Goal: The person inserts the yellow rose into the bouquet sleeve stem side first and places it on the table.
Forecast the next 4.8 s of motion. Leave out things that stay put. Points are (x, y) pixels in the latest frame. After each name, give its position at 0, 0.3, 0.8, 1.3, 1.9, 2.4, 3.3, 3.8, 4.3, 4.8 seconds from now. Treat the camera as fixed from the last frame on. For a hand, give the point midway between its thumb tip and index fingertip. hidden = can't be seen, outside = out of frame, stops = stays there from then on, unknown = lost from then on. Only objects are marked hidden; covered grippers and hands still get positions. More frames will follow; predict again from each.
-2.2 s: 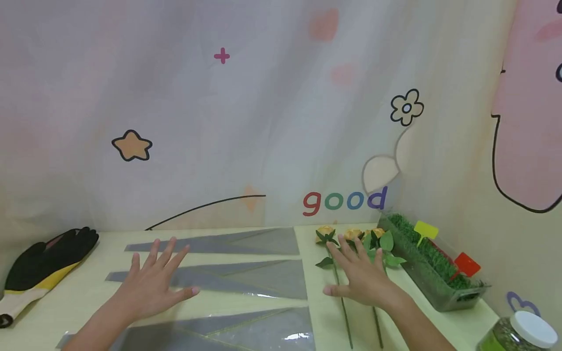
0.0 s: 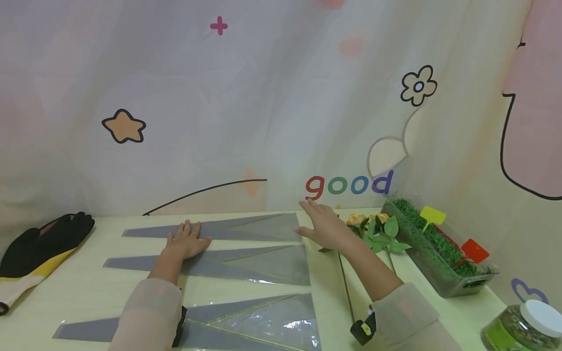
right hand: (300, 214) (293, 206) (290, 217) (290, 223) (296, 213) (296, 218) (296, 217) (297, 211) stops

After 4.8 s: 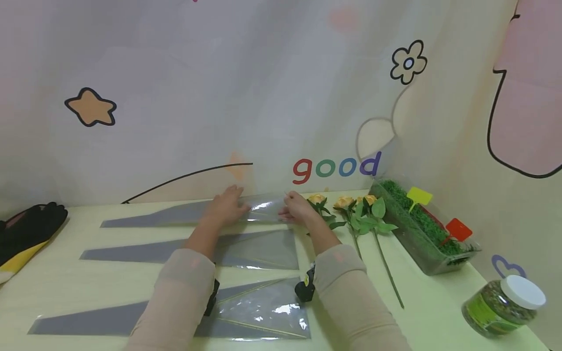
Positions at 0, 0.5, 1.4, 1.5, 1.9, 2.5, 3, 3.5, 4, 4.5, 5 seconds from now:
yellow rose with stem: (323, 214) (323, 214) (323, 214) (323, 214) (323, 214) (323, 214) (323, 214) (335, 241) (336, 238) (339, 220) (339, 208)
left hand: (251, 195) (272, 200) stops
right hand: (286, 197) (285, 197) (285, 198) (286, 198) (301, 189) (331, 219) (327, 238) (327, 240) (328, 237) (330, 218) (330, 205)

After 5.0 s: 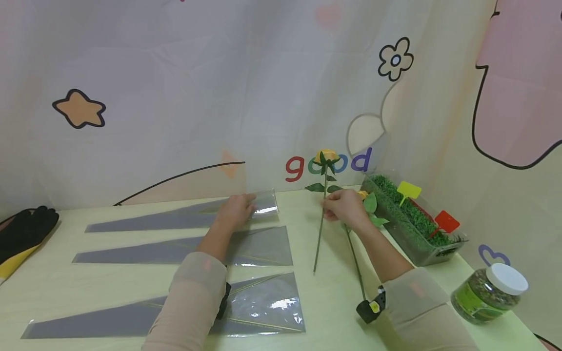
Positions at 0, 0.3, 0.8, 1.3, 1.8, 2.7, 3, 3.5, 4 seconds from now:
gray and clear bouquet sleeve: (193, 214) (193, 215) (193, 215) (193, 215) (194, 215) (195, 215) (196, 215) (205, 213) (203, 214)
yellow rose with stem: (324, 201) (325, 194) (330, 186) (341, 178) (340, 179) (322, 184) (317, 184) (305, 188) (299, 189)
right hand: (322, 202) (323, 195) (328, 185) (335, 178) (335, 177) (325, 180) (322, 181) (312, 184) (301, 186)

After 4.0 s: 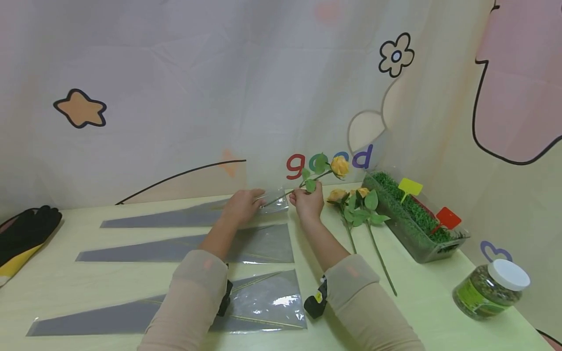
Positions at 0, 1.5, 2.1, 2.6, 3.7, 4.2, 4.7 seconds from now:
yellow rose with stem: (299, 186) (295, 187) (298, 187) (290, 187) (286, 189) (284, 190) (282, 190)

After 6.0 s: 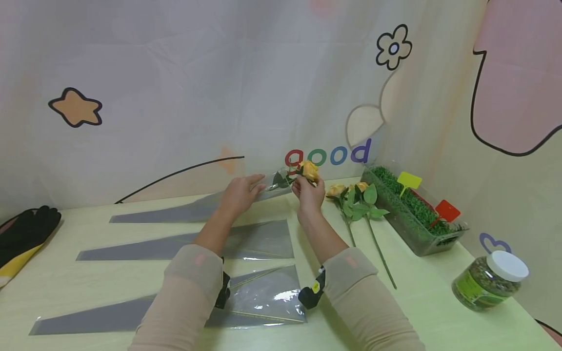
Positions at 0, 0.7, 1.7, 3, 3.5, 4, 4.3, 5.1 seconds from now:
yellow rose with stem: (274, 185) (266, 183) (264, 186) (264, 182) (263, 182) (262, 181) (261, 182) (261, 187)
right hand: (307, 174) (301, 171) (299, 173) (288, 180) (286, 179) (285, 178) (283, 178) (279, 178)

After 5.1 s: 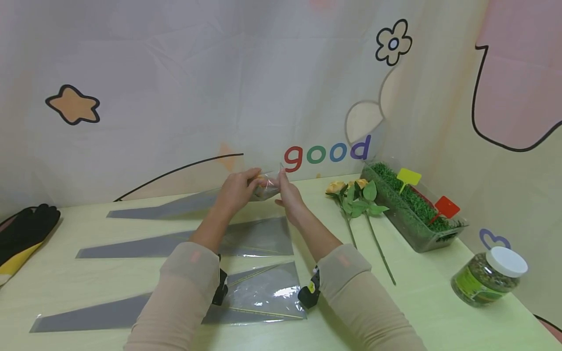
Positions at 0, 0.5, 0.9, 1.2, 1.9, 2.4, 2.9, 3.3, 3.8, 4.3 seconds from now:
gray and clear bouquet sleeve: (204, 201) (200, 201) (198, 202) (196, 203) (183, 205) (185, 204) (187, 203) (193, 201) stops
yellow rose with stem: (260, 184) (258, 185) (256, 187) (252, 188) (224, 195) (223, 198) (224, 194) (227, 191) stops
left hand: (266, 175) (264, 176) (262, 178) (258, 179) (225, 192) (226, 197) (224, 193) (202, 202) (180, 228) (179, 236)
right hand: (278, 175) (273, 177) (278, 174) (276, 176) (274, 184) (275, 191) (279, 184) (284, 196) (285, 218) (286, 224)

